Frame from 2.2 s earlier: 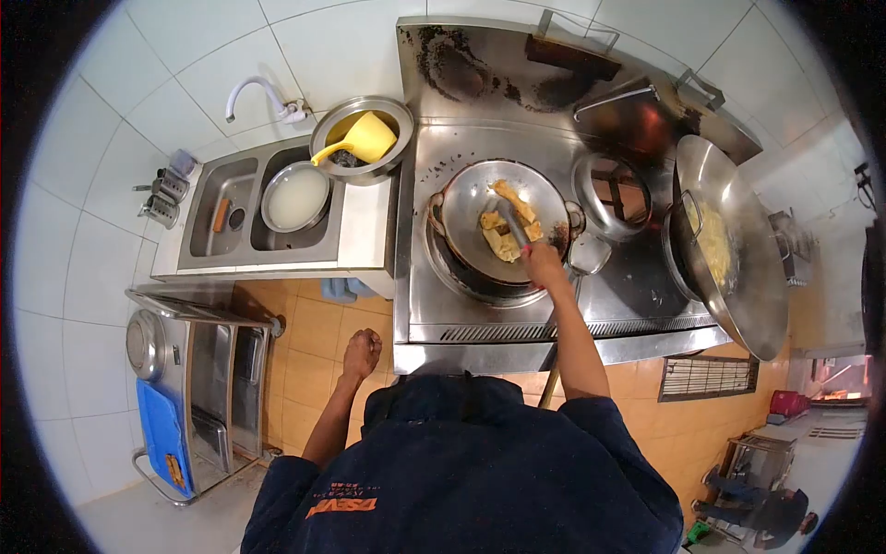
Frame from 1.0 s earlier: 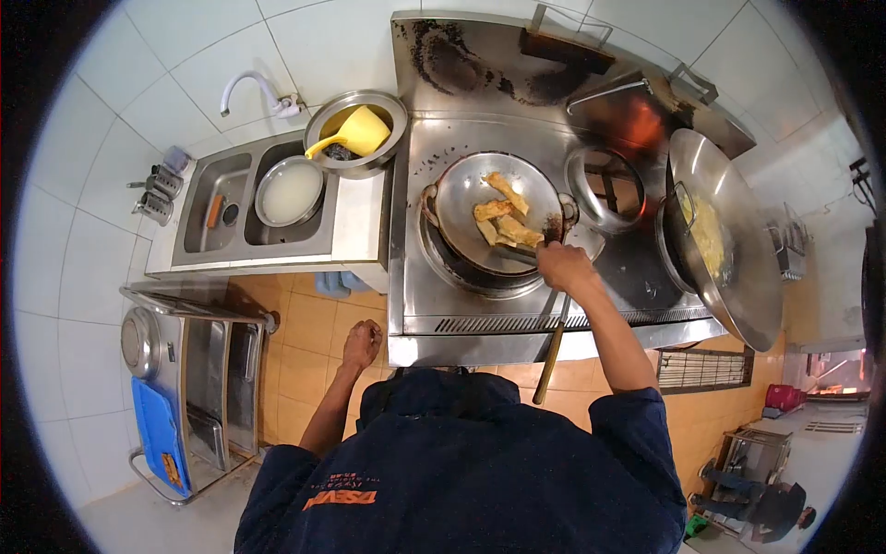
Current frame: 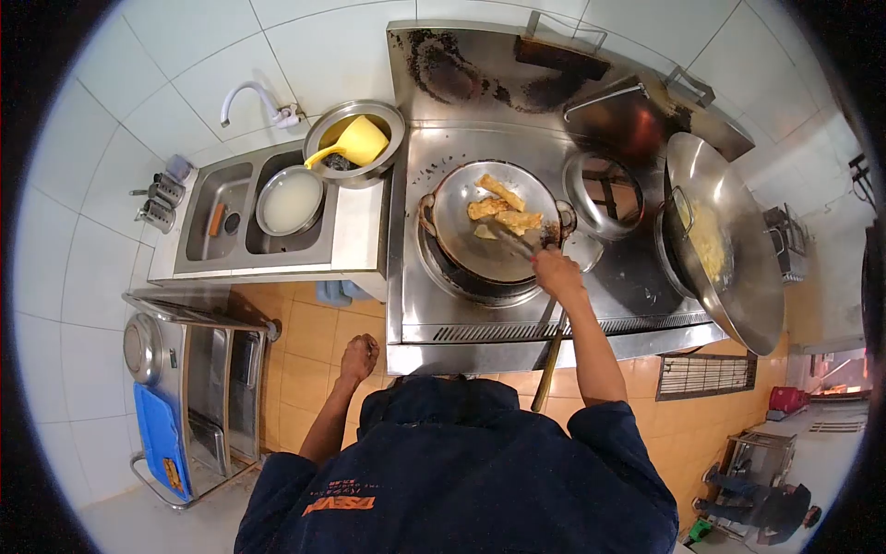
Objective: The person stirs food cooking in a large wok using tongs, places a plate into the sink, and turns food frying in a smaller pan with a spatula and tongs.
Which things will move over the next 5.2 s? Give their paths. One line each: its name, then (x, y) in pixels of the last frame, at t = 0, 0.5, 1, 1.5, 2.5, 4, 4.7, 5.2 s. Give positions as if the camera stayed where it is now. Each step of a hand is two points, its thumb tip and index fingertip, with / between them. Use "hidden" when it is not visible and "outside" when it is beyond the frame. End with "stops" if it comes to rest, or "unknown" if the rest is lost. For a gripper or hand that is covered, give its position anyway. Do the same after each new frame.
metal tongs with red handles: (516, 242) (526, 239) (534, 224) (521, 231) (533, 232) (534, 255) (531, 252) (530, 240)
golden fried food strips: (501, 211) (488, 222) (495, 224) (499, 229) (497, 237) (500, 218) stops
right hand: (541, 266)/(542, 260) (548, 260)/(548, 251) (548, 245)/(548, 236) (540, 247)/(539, 241) (556, 264)/(558, 248) (554, 273)/(552, 266) (553, 280)/(555, 270) (537, 279)/(549, 266)

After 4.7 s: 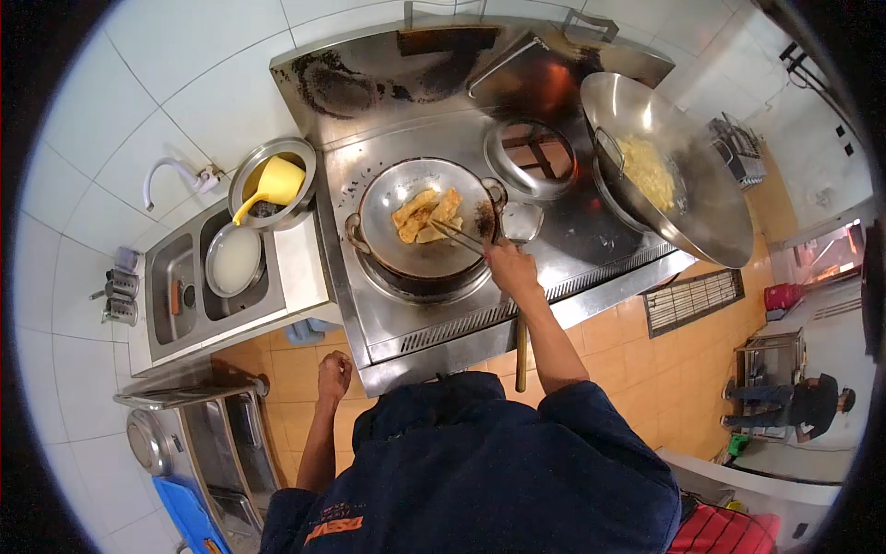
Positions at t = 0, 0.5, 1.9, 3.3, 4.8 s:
metal tongs with red handles: (464, 240) (458, 228) (454, 226) (652, 132) (685, 188)
left hand: (347, 362)/(346, 360) (347, 363)/(346, 359) (380, 315)/(373, 309) (316, 314)/(319, 313) (371, 447)/(382, 449)
right hand: (494, 261)/(493, 250) (477, 264)/(486, 248) (460, 262)/(460, 259) (674, 202)/(674, 190) (685, 185)/(692, 199)

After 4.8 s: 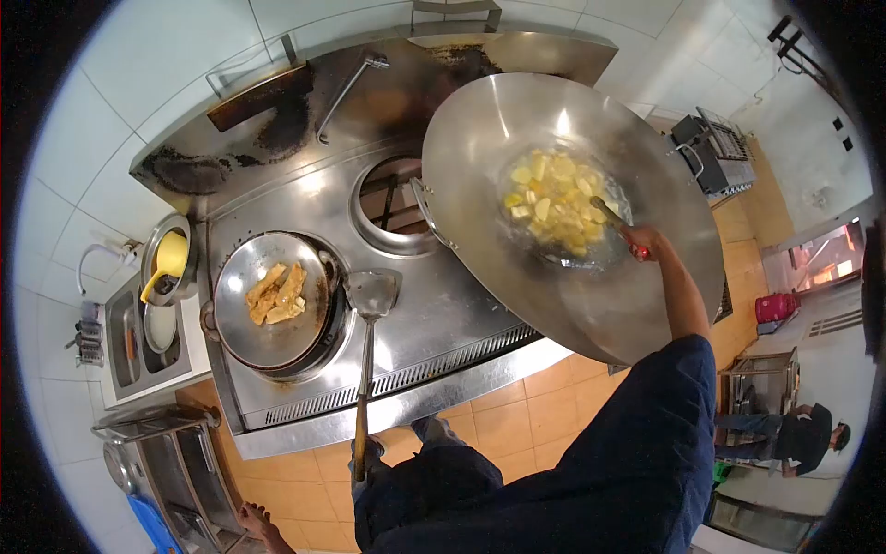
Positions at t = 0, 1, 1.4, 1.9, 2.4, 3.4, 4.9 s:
metal tongs with red handles: (619, 224) (615, 240) (579, 203) (601, 248) (597, 219) (599, 227) (607, 228)
chopped yellow vegetables: (558, 199) (563, 203) (550, 201) (563, 203) (565, 202) (571, 210) (578, 209)
left hand: (239, 501)/(248, 504) (251, 414)/(246, 410) (320, 356)/(315, 343) (370, 352)/(367, 334) (377, 348)/(375, 329) (370, 355)/(368, 341) (365, 354)/(365, 340)
right hand: (618, 221)/(628, 241) (612, 242)/(630, 262) (588, 203)/(594, 223) (609, 268)/(627, 270) (612, 236)/(628, 245) (636, 247)/(625, 264) (650, 253)/(637, 268)

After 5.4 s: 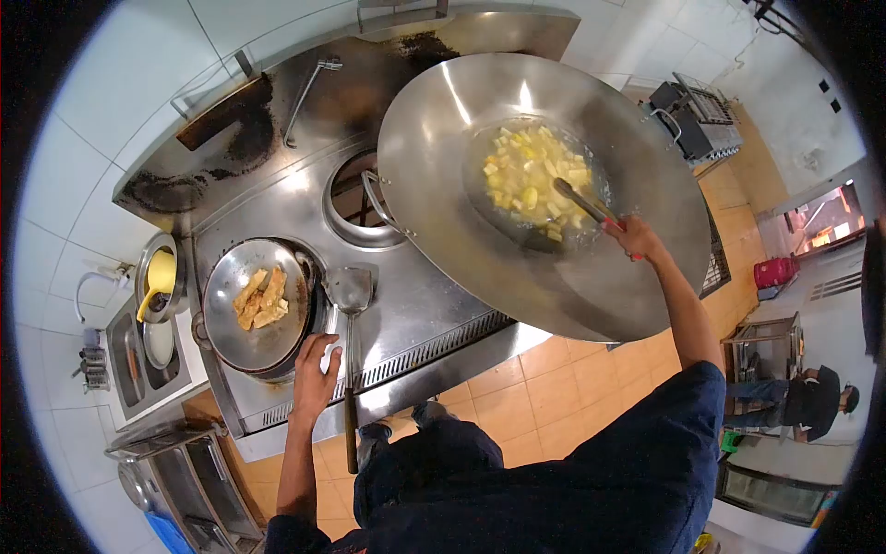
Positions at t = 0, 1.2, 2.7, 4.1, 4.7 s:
metal tongs with red handles: (591, 211) (624, 216) (563, 162) (609, 218) (535, 174)
chopped yellow vegetables: (537, 180) (532, 175) (528, 174) (528, 175) (521, 170)
left hand: (337, 351)/(336, 339) (320, 352)/(317, 342) (318, 343)/(317, 334) (316, 344)/(315, 336) (334, 326)/(333, 314)
right hand: (603, 225)/(623, 239) (644, 210)/(655, 232) (556, 159)/(570, 173) (622, 222)/(641, 240) (552, 192)/(554, 189)

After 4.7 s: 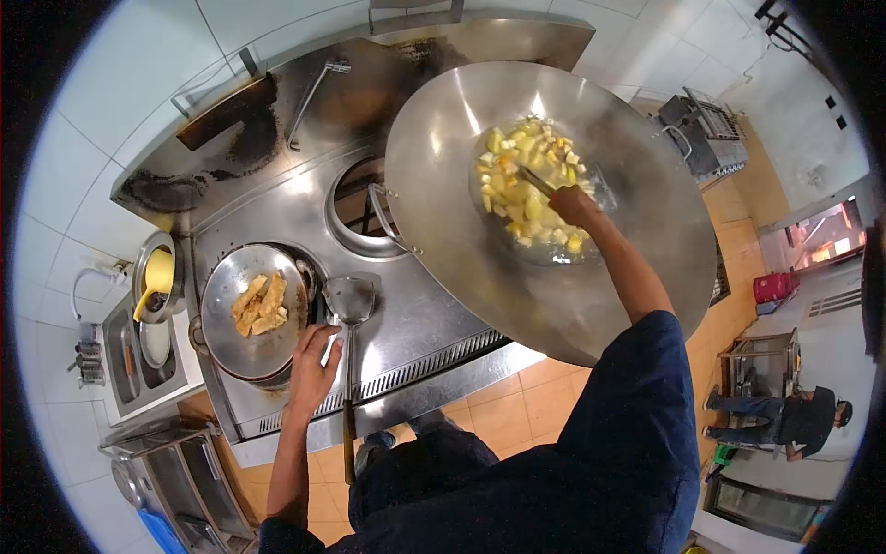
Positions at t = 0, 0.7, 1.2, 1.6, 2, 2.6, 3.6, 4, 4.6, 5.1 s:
metal tongs with red handles: (544, 188) (621, 224) (519, 160) (568, 265) (596, 212) (537, 236) (505, 201) (591, 227) (498, 167) (598, 248)
chopped yellow vegetables: (530, 184) (547, 200) (526, 186) (528, 198) (547, 201) (527, 189) (535, 185) (539, 196) (545, 187) (541, 196)
left hand: (336, 343)/(335, 331) (345, 342)/(345, 330) (311, 355)/(309, 344) (333, 346)/(332, 334) (330, 355)/(329, 343) (320, 356)/(318, 346) (302, 378)/(300, 369) (318, 366)/(316, 357) (302, 383)/(300, 374) (322, 378)/(320, 367)
right hand: (560, 208)/(562, 205) (633, 245)/(639, 242) (535, 182)/(541, 181) (595, 281)/(601, 277) (613, 232)/(612, 227) (561, 251)/(566, 253) (527, 224)/(538, 225) (611, 252)/(618, 247) (515, 194)/(519, 187) (613, 268)/(624, 261)

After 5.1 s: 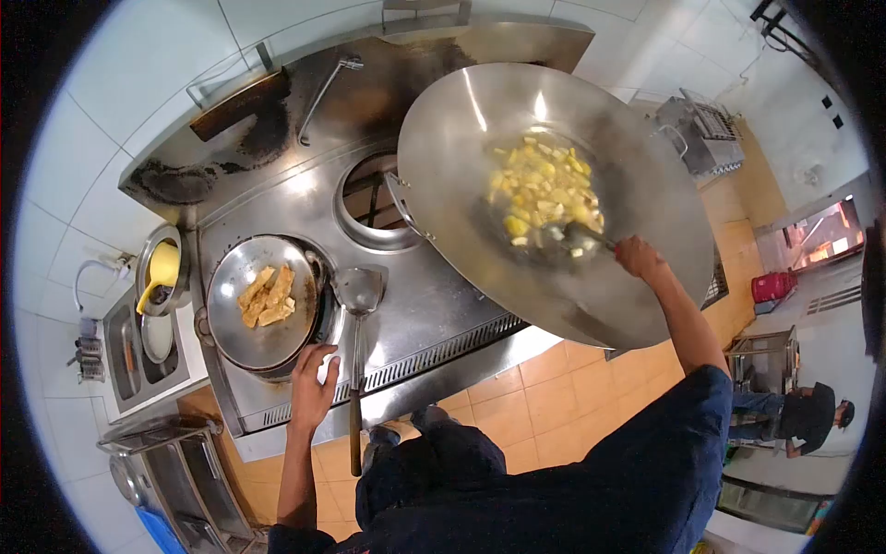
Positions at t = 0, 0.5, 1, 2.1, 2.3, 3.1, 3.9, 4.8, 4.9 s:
metal tongs with red handles: (599, 240) (545, 189) (568, 230) (579, 224) (617, 216) (591, 266) (587, 191) (591, 175) (616, 210)
chopped yellow vegetables: (544, 190) (548, 184) (535, 194) (520, 197) (535, 205) (541, 208) (546, 190) (541, 180) (540, 181)
left hand: (333, 361)/(332, 350) (316, 378)/(314, 367) (343, 359)/(342, 348) (331, 364)/(330, 353) (329, 375)/(328, 363) (281, 411)/(280, 401) (286, 395)/(285, 389) (291, 382)/(290, 377) (294, 380)/(294, 376)
right hand: (614, 258)/(624, 251) (558, 208)/(562, 205) (593, 250)/(600, 244) (600, 251)/(608, 240) (636, 250)/(646, 237) (611, 290)/(625, 274) (604, 207)/(609, 194) (611, 189)/(613, 174) (633, 217)/(634, 198)

